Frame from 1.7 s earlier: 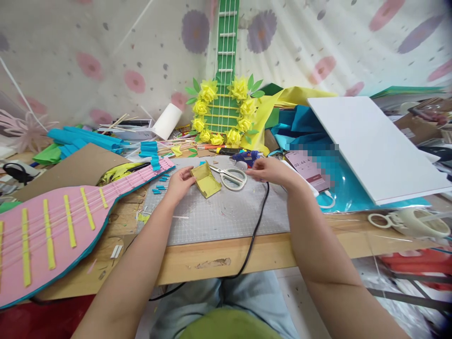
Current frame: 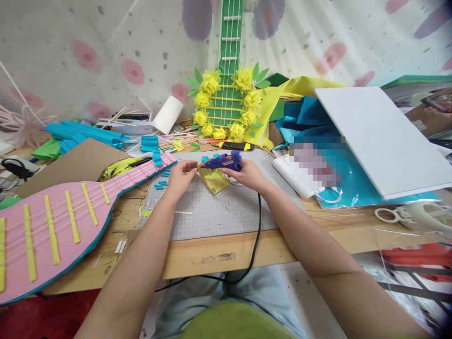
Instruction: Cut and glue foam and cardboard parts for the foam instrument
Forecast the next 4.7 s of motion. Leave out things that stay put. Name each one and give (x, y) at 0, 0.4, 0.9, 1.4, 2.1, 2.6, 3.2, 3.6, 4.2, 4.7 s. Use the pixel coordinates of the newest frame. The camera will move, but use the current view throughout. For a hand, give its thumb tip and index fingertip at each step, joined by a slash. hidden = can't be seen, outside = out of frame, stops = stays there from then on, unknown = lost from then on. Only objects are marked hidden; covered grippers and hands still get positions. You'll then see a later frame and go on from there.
blue hot glue gun: (225, 162) (225, 162) (225, 163) (225, 162) (226, 166) (226, 166) (226, 166) (229, 161) (258, 149) (257, 148)
left hand: (200, 170)/(198, 164) (200, 170)/(198, 164) (200, 170)/(198, 164) (201, 170)/(199, 165) (199, 169)/(198, 165) (198, 170)/(198, 165) (199, 170)/(198, 165) (199, 170)/(198, 165) (195, 176)/(211, 167) (199, 174)/(211, 169)
right hand: (221, 170)/(226, 172) (221, 170)/(226, 171) (221, 171)/(224, 168) (221, 170)/(223, 167) (223, 174)/(224, 168) (222, 174)/(223, 168) (222, 174)/(223, 169) (224, 169)/(227, 166) (253, 153)/(257, 156) (251, 153)/(255, 153)

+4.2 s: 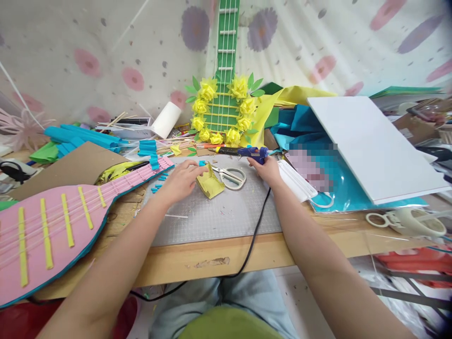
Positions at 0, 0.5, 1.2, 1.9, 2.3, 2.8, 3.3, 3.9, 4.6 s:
blue hot glue gun: (254, 154) (253, 154) (252, 154) (251, 154) (251, 154) (250, 155) (249, 155) (234, 165) (219, 176)
left hand: (192, 180)/(208, 171) (196, 178)/(208, 173) (186, 170)/(188, 165) (197, 185)/(198, 186) (194, 184)/(190, 183) (190, 174)/(181, 176) (200, 183)/(187, 179) (197, 187)/(187, 180) (193, 188)/(183, 178)
right hand: (249, 158)/(253, 161) (247, 158)/(251, 158) (246, 159)/(250, 162) (245, 159)/(249, 160) (245, 159)/(249, 159) (244, 160)/(248, 161) (243, 160)/(247, 161) (229, 172)/(228, 167) (216, 186)/(217, 179)

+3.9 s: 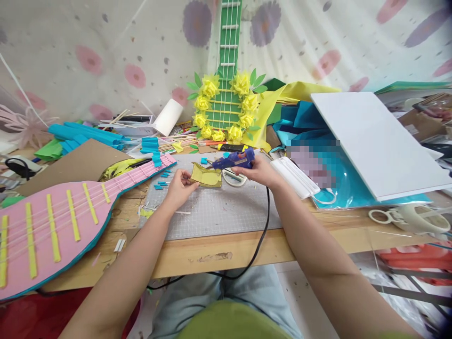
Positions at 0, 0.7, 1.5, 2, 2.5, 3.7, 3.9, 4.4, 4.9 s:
blue hot glue gun: (236, 161) (221, 172) (220, 172) (218, 172) (220, 173) (220, 173) (223, 170) (259, 143) (246, 155)
right hand: (231, 169)/(230, 164) (218, 182)/(219, 175) (217, 182)/(221, 175) (215, 180)/(219, 175) (217, 181)/(224, 177) (217, 183)/(218, 176) (221, 180)/(223, 174) (251, 146)/(250, 156) (239, 160)/(247, 162)

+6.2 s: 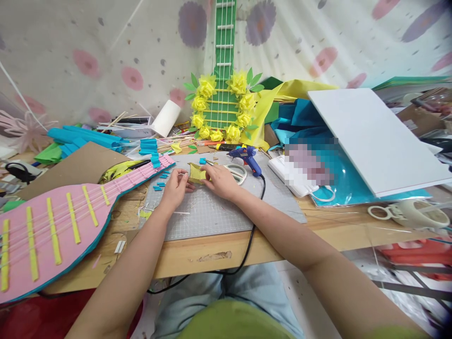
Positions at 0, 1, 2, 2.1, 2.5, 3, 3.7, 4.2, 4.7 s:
pink foam guitar: (73, 218) (73, 218) (73, 218) (73, 218) (74, 218) (71, 218) (69, 210) (67, 206) (71, 214)
left hand: (189, 174)/(186, 174) (200, 181)/(199, 175) (174, 149)/(175, 165) (183, 156)/(178, 164) (178, 156)/(174, 155) (167, 163)/(164, 159) (164, 165)/(163, 161) (174, 160)/(169, 156) (174, 169)/(172, 165)
right hand: (202, 180)/(201, 172) (221, 168)/(220, 163) (211, 180)/(213, 173) (212, 175)/(214, 171) (218, 167)/(219, 167) (220, 166)/(220, 166) (209, 185)/(212, 172) (211, 186)/(213, 178) (211, 182)/(211, 180)

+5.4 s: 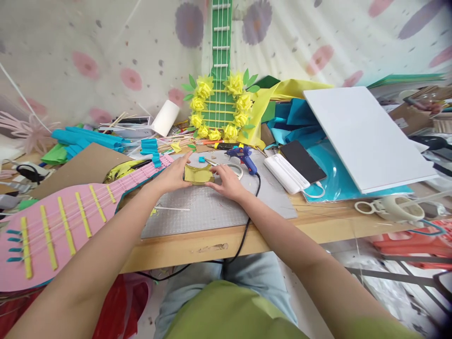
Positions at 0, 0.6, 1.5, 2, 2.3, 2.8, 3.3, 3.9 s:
small yellow cardboard box piece: (198, 174) (193, 175) (198, 173) (198, 170) (194, 168) (197, 169) (198, 169) (198, 164)
pink foam guitar: (83, 215) (83, 215) (78, 216) (77, 215) (77, 215) (77, 216) (78, 215) (49, 208)
left hand: (193, 185)/(193, 152) (190, 187)/(189, 150) (170, 165)/(170, 180) unknown
right hand: (207, 184)/(209, 173) (195, 187)/(194, 165) (199, 171)/(206, 160) (203, 185)/(207, 162) (197, 182)/(204, 162) (195, 185)/(206, 164) (197, 183)/(207, 164) (201, 179)/(208, 161)

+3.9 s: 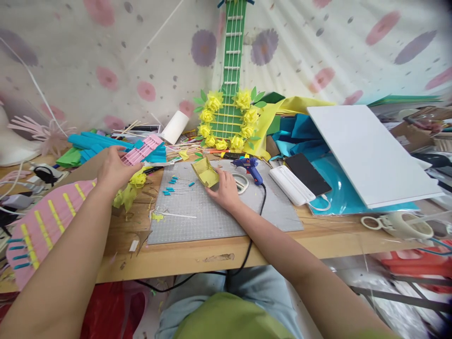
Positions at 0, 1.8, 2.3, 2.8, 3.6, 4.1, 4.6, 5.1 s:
small yellow cardboard box piece: (206, 172) (203, 177) (204, 177) (205, 181) (205, 181) (205, 181) (205, 181) (203, 177)
pink foam guitar: (71, 209) (89, 214) (89, 214) (89, 214) (95, 212) (72, 201) (77, 202) (77, 202)
brown cardboard sheet: (86, 169) (92, 161) hidden hidden (211, 133) (200, 175) (197, 190) (158, 154)
left hand: (144, 165)/(123, 150) (90, 161)/(72, 155) unknown
right hand: (208, 187)/(215, 169) (205, 188)/(215, 172) (205, 188)/(214, 172) (211, 176)/(217, 162) (240, 155)/(239, 158) (238, 164)/(233, 167) (230, 169)/(228, 177) (205, 186)/(211, 167)

